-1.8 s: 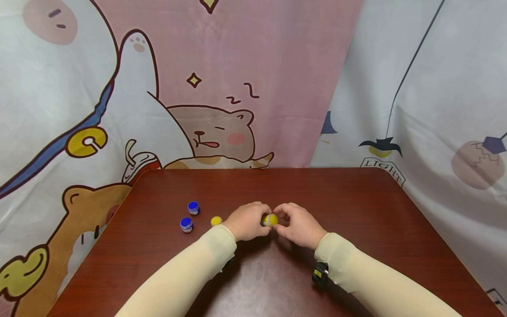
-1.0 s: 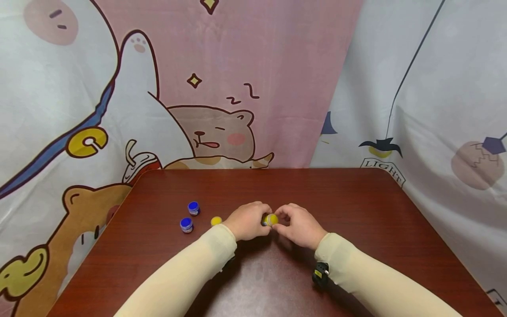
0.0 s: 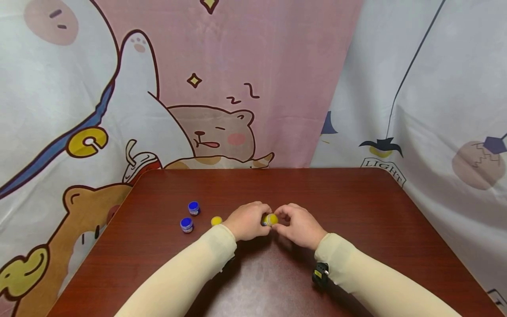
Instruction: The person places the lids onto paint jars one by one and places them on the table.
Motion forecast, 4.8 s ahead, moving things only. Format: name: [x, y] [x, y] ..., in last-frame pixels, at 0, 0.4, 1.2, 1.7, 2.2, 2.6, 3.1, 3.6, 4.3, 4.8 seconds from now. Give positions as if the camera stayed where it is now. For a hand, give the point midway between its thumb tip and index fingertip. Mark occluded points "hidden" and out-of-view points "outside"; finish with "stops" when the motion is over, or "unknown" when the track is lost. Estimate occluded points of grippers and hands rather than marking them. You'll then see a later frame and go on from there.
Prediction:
small yellow paint jar with lid: [270, 219] [270, 219] [270, 219] [270, 219] [270, 219] [270, 219] [271, 219] [271, 216] [250, 204] [238, 200]
left hand: [273, 224] [273, 224] [273, 224] [273, 223] [273, 224] [272, 224] [272, 224] [272, 222] [254, 208] [243, 202]
right hand: [276, 224] [276, 224] [276, 223] [276, 223] [276, 223] [276, 223] [276, 223] [276, 220] [284, 210] [296, 205]

